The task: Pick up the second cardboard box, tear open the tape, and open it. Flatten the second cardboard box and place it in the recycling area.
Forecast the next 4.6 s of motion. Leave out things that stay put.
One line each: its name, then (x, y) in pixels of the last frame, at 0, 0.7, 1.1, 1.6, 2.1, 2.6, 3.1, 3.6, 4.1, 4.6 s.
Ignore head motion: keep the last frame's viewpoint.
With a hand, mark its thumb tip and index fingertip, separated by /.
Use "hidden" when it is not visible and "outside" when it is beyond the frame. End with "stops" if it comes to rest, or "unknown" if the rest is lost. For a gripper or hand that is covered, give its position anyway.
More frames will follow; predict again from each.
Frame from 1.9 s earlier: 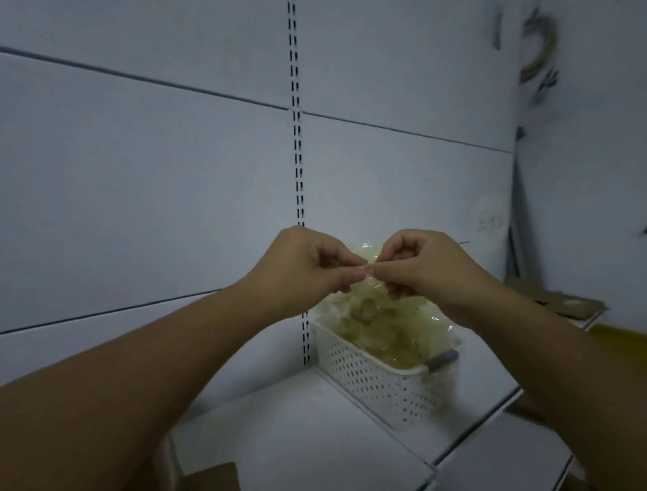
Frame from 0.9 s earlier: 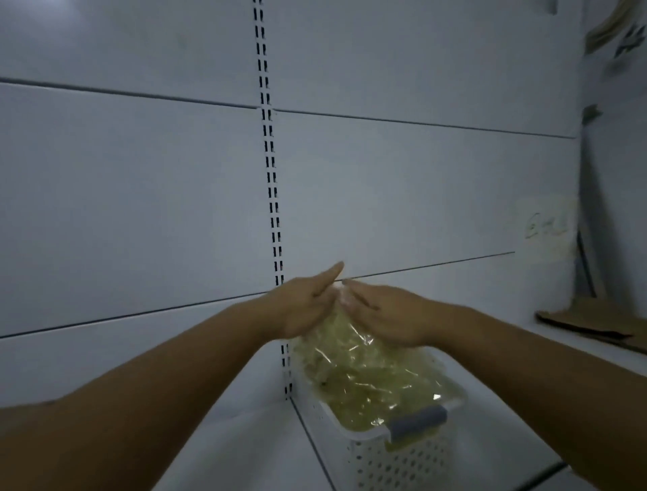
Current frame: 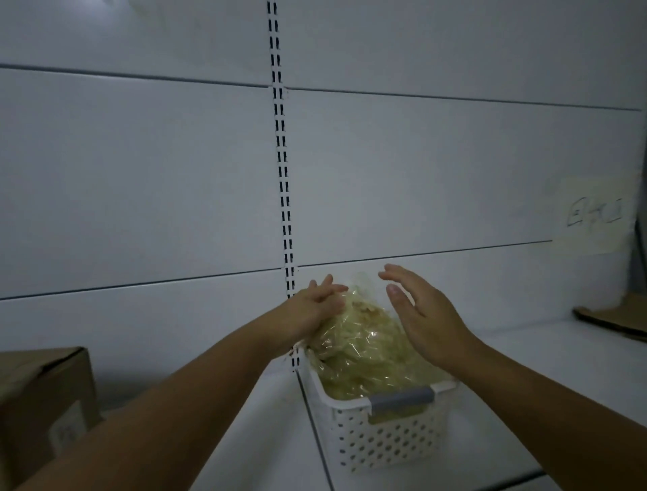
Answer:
small cardboard box with white shipping labels: (42, 410) (42, 410) (42, 410) outside outside outside outside outside outside outside
left hand: (347, 298)/(350, 285) (309, 256)/(314, 258) (237, 253)/(238, 256) outside outside outside outside outside outside outside
right hand: (388, 282)/(375, 269) (353, 314)/(352, 270) (284, 229)/(280, 227) (45, 367)/(38, 333) outside outside outside outside outside outside

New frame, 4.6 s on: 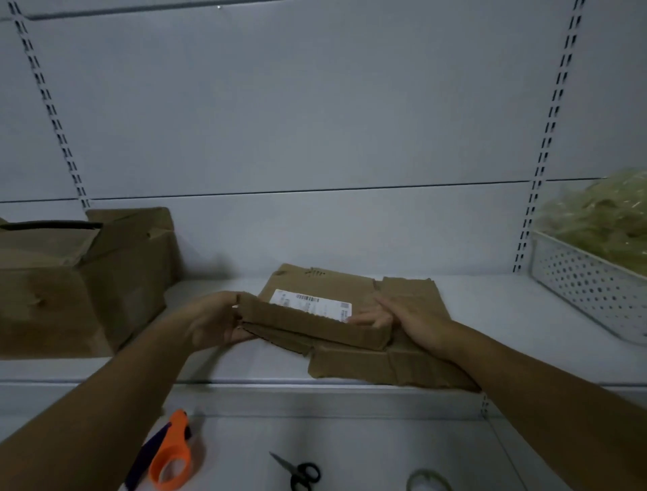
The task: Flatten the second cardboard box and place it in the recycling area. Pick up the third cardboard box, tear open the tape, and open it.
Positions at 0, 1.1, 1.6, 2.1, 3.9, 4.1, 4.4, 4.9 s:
small cardboard box with white shipping labels: (354, 326) outside outside outside outside outside outside hidden
left hand: (265, 304)/(273, 307) outside outside outside outside outside outside outside
right hand: (371, 298)/(355, 328) outside outside outside unknown

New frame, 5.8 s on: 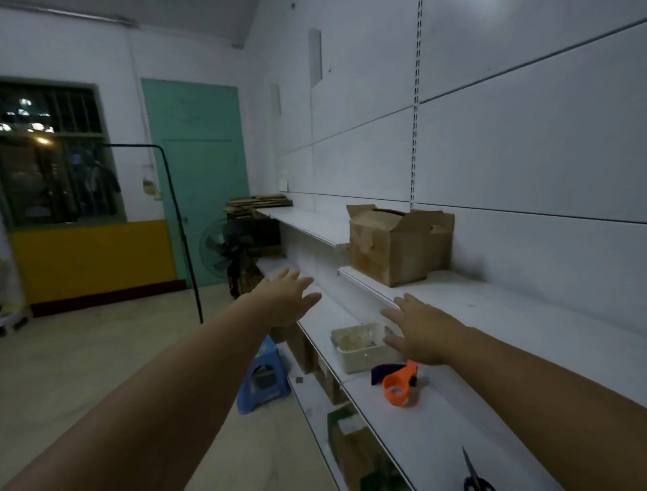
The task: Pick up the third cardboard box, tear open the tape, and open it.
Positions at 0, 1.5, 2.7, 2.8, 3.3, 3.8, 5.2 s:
stained brown cardboard box: (389, 248) (406, 236) (478, 295) (469, 290) (452, 285) (432, 274) (437, 283)
long clear tape strip with cardboard residue: hidden hidden (484, 247) (472, 247) (458, 247) (435, 243) (439, 249)
left hand: (318, 293)/(310, 275) (362, 261)/(363, 240) (426, 257)/(431, 253) (433, 262)/(429, 253) (419, 272)/(430, 244) (413, 274)/(421, 234) (418, 272)/(431, 249)
right hand: (380, 332)/(378, 302) (441, 238)/(437, 244) (532, 239)/(541, 240) (490, 228)/(502, 238) (479, 234)/(487, 239) (439, 229)/(453, 234) (434, 234)/(452, 239)

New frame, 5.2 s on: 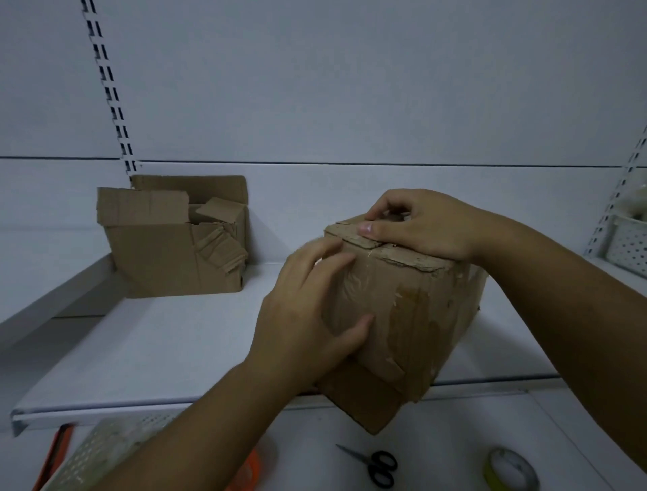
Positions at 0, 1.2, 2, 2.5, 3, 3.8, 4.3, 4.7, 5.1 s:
stained brown cardboard box: (399, 309) (403, 309) (401, 307) (399, 297) (439, 280) (415, 289) (394, 291) (383, 288) (375, 292)
long clear tape strip with cardboard residue: (374, 248) (378, 243) (378, 242) (395, 233) (427, 215) (411, 227) (390, 228) (386, 225) (369, 225)
left hand: (371, 309)/(350, 253) (364, 300)/(365, 234) (372, 306)/(365, 241) (340, 282)/(364, 240) (432, 298)/(436, 222) (417, 298)/(394, 226) (405, 327)/(374, 237) (400, 314)/(350, 242) (376, 291)/(343, 235)
right hand: (357, 223)/(360, 222) (376, 222)/(375, 233) (374, 212)/(382, 235) (413, 180)/(403, 201) (471, 199)/(473, 221) (420, 315)/(415, 240) (397, 310)/(403, 248) (388, 269)/(395, 248) (424, 206)/(374, 225)

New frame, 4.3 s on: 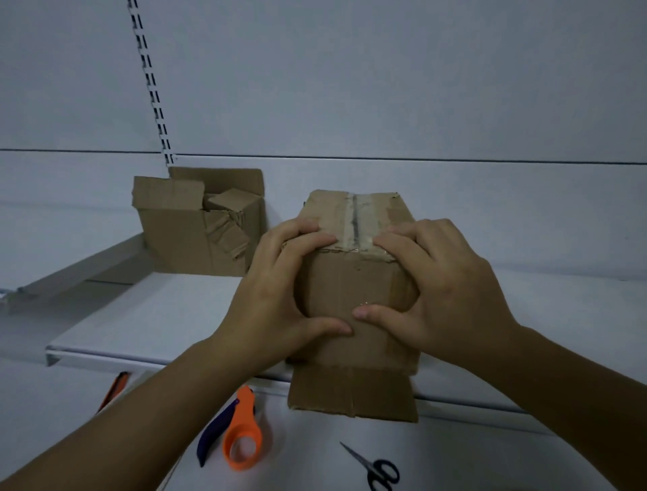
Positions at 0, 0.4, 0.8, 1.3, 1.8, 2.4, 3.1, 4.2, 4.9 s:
stained brown cardboard box: (354, 289) (340, 284) (332, 287) (290, 286) (298, 281) (287, 284) (279, 286) (306, 291) (338, 277)
long clear tape strip with cardboard residue: (356, 223) (349, 219) (333, 219) (285, 224) (293, 221) (280, 229) (251, 241) (299, 210) (411, 187)
left hand: (357, 327)/(335, 230) (352, 312)/(318, 235) (329, 286)/(306, 227) (285, 266)/(257, 213) (274, 266)/(262, 231) (256, 241)/(260, 258) (245, 269)/(229, 235) (322, 280)/(304, 223) (343, 221)/(316, 214)
right hand: (353, 308)/(378, 246) (338, 264)/(363, 244) (385, 201)/(347, 220) (292, 225)/(303, 229) (295, 249)/(305, 246) (266, 295)/(297, 238) (266, 300)/(283, 228) (286, 191)/(288, 196) (409, 175)/(405, 191)

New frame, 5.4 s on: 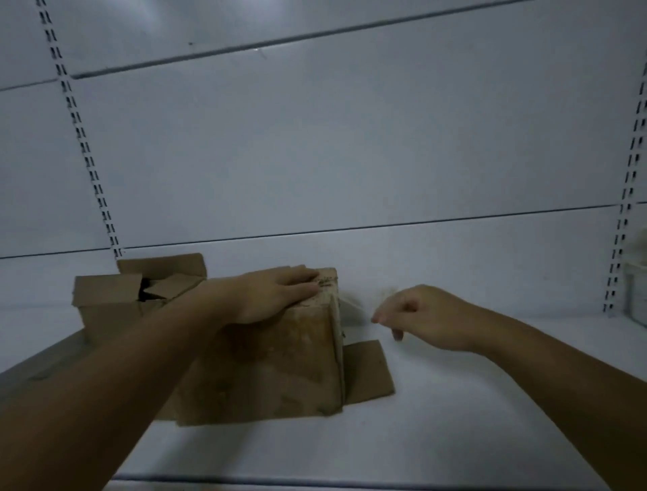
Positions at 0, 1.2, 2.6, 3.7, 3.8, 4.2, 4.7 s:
stained brown cardboard box: (268, 354) (309, 346) hidden hidden hidden (452, 358) (452, 358)
long clear tape strip with cardboard residue: (366, 307) (539, 279) outside hidden hidden hidden hidden
left hand: (319, 283)/(321, 268) (361, 297)/(394, 303) outside outside outside (584, 208)/(559, 212) (321, 245)/(317, 246)
right hand: (374, 314)/(380, 333) (563, 272)/(588, 257) outside outside outside outside/(630, 185) (375, 261)/(367, 237)

